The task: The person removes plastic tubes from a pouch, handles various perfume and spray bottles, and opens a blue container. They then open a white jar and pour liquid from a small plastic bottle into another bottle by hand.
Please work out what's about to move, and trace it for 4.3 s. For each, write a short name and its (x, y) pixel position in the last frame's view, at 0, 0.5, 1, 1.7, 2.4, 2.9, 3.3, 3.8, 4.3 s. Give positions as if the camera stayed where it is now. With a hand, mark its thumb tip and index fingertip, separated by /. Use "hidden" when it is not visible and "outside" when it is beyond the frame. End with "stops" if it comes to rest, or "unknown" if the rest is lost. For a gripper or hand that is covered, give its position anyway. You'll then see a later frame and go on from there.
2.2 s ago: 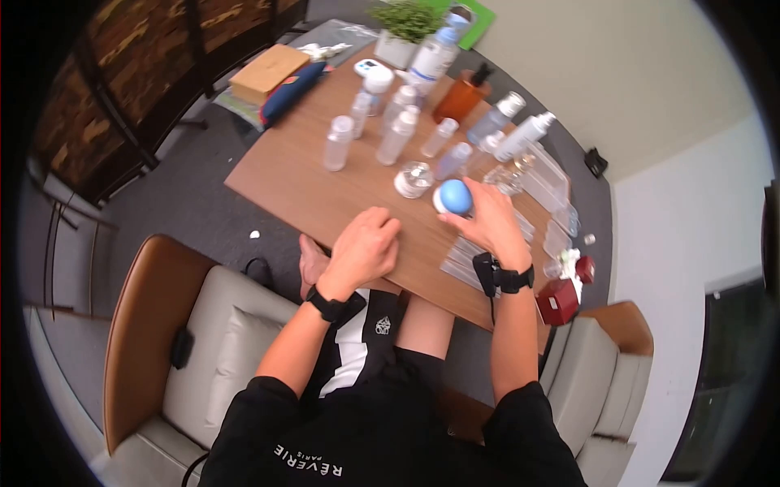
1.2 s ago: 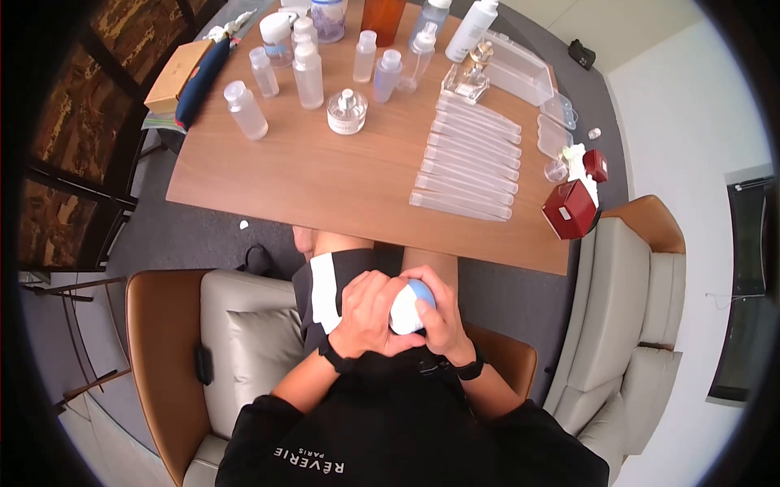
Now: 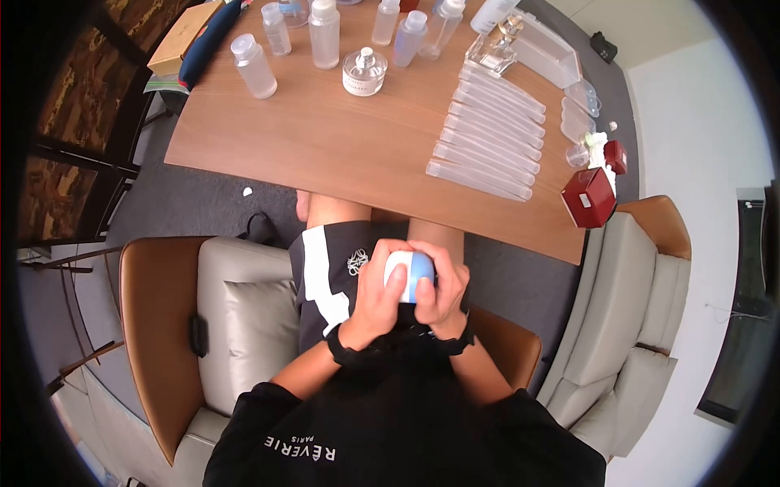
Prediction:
round white jar with blue domed lid: (408, 275) (381, 253) (371, 156) (390, 120) stops
left hand: (403, 265)/(406, 250) (351, 262)/(387, 225) (391, 182)/(359, 131) (403, 147)/(372, 91) (378, 145)/(377, 135) (377, 147)/(376, 148) (375, 147)/(376, 146) stops
right hand: (413, 274)/(415, 243) (463, 234)/(412, 231) (527, 215)/(512, 214) (521, 190)/(516, 201) (526, 193)/(524, 211) (528, 194)/(527, 211) (525, 193)/(526, 211) stops

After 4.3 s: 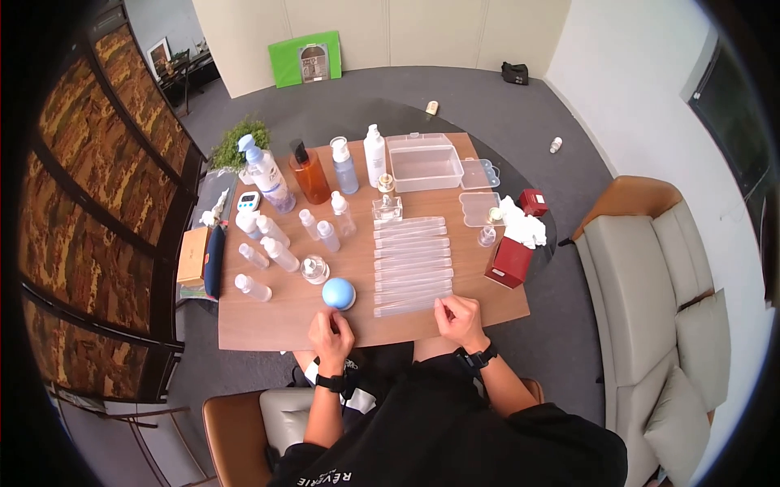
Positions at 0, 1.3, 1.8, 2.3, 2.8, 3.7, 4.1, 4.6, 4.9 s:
bunch of clear plastic tubes: (413, 290) (401, 285) (400, 284) (398, 283) (425, 149) (424, 173) stops
right hand: (436, 302)/(443, 311) (426, 309)/(403, 265) (426, 300)/(409, 266) (424, 290)/(414, 271) (456, 155)/(452, 142) (434, 159)/(434, 146) (427, 265)/(418, 219) (425, 252)/(423, 231) (431, 245)/(429, 230)

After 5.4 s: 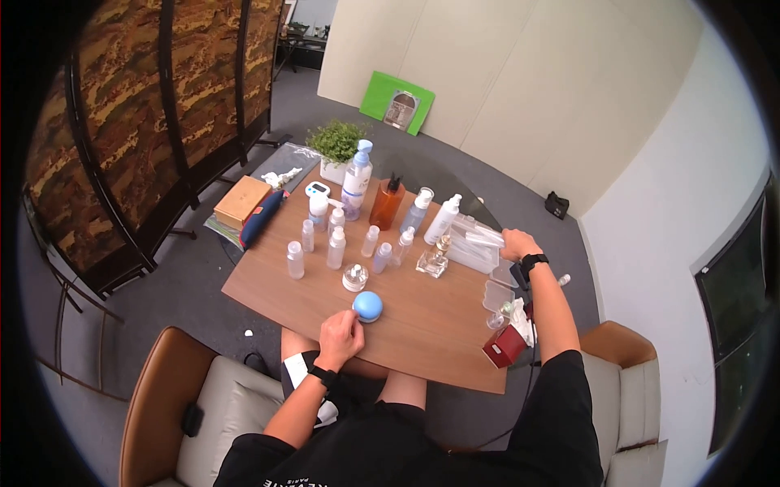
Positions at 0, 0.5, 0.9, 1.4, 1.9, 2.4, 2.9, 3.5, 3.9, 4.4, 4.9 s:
round white jar with blue domed lid: (367, 307) (367, 307) (367, 307) (367, 307) (367, 307) (371, 306) (372, 316) (332, 295) (322, 293) stops
square glass perfume bottle: (433, 263) (433, 263) (433, 263) (433, 263) (433, 263) (433, 263) (427, 270) (411, 301) (416, 296) (426, 296) (441, 292)
round glass perfume bottle: (355, 278) (355, 278) (355, 278) (355, 278) (355, 278) (355, 278) (355, 278) (355, 278) (355, 278) (394, 299) (411, 288)
left hand: (354, 321)/(355, 317) (355, 321)/(356, 318) (355, 322)/(355, 318) (355, 321)/(356, 318) (355, 320)/(355, 317) (373, 325)/(373, 297) (380, 331)/(375, 299) (339, 306)/(332, 280) (359, 302)/(356, 268) (387, 308)/(399, 291) (412, 297)/(418, 273)
right hand: (502, 250)/(505, 240) (477, 249)/(480, 232) (481, 257)/(480, 252) (510, 264)/(507, 256) (499, 261)/(499, 247) (434, 283)/(445, 257) (427, 280)/(439, 266) (416, 313)/(421, 301) (421, 307)/(424, 296) (422, 307)/(429, 293) (436, 300)/(444, 288)

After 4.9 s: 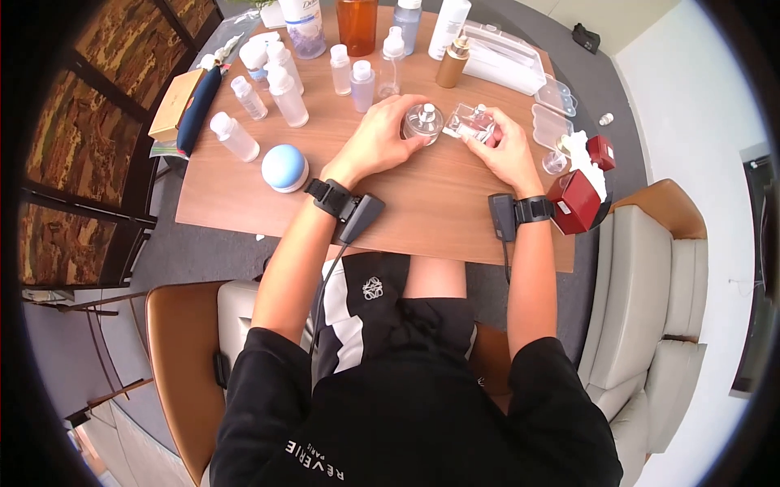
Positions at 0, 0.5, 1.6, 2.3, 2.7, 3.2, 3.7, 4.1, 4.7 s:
round glass perfume bottle: (422, 123) (422, 125) (412, 123) (408, 112) stops
left hand: (425, 138)/(427, 98) (372, 176)/(364, 150) (416, 142)/(419, 97) (415, 127)/(407, 87) (418, 128)/(410, 87) (415, 125)/(408, 85) (422, 121)/(407, 81) (400, 100)/(398, 87) (285, 178)/(267, 141)
right hand: (464, 137)/(474, 117) (470, 127)/(483, 102) (467, 137)/(477, 120) (469, 129)/(484, 112) (467, 136)/(481, 115) (471, 132)/(481, 112) (484, 116)/(479, 112) (496, 111)/(480, 115) (483, 120)/(483, 109)

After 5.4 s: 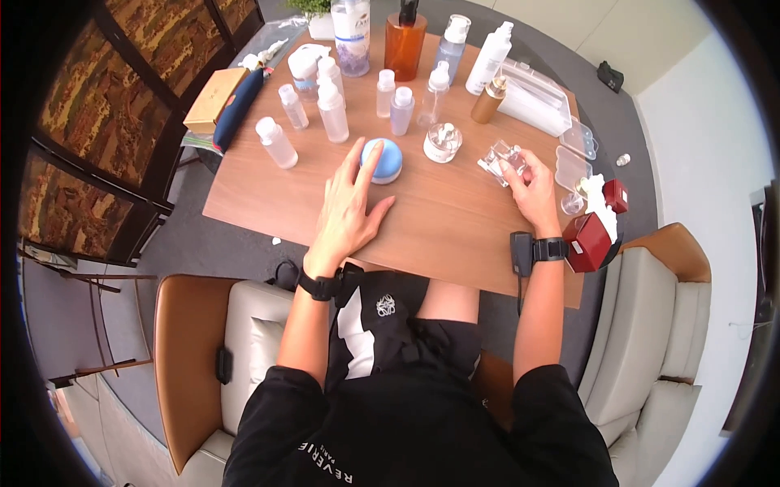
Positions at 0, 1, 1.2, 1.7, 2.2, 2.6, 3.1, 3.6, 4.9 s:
gold bottle: (489, 101) (489, 101) (489, 101) (489, 101) (489, 101) (489, 101) (489, 101) (489, 105) (456, 181)
left hand: (386, 199)/(376, 146) (380, 195)/(378, 147) (383, 198)/(380, 150) (383, 197)/(370, 145) (382, 196)/(370, 145) (383, 197)/(369, 146) (399, 154)/(404, 129) (494, 101)/(507, 80) (464, 170)/(473, 156)
right hand: (501, 165)/(508, 154) (497, 170)/(507, 157) (495, 170)/(505, 158) (534, 152)/(516, 149) (552, 152)/(529, 147) (529, 151)/(522, 143) (543, 152)/(536, 143) (542, 153)/(538, 142) (502, 167)/(508, 150)

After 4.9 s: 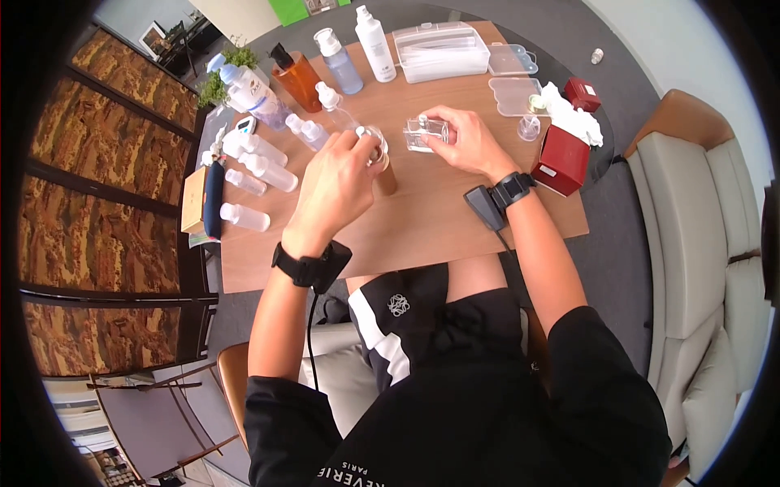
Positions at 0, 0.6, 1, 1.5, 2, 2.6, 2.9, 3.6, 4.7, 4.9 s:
translucent jar with wide white cap: (238, 145) (238, 145) (238, 145) (238, 145) (238, 145) (236, 145) (184, 154) (289, 210) (295, 201) (295, 201)
left hand: (375, 164)/(375, 148) (340, 220)/(315, 176) (344, 227)/(306, 198) (342, 236)/(336, 232) (201, 173)/(196, 163) (241, 153)/(231, 132) (185, 160)/(170, 146) (290, 223)/(265, 195) (326, 230)/(318, 220) (324, 230)/(317, 219)

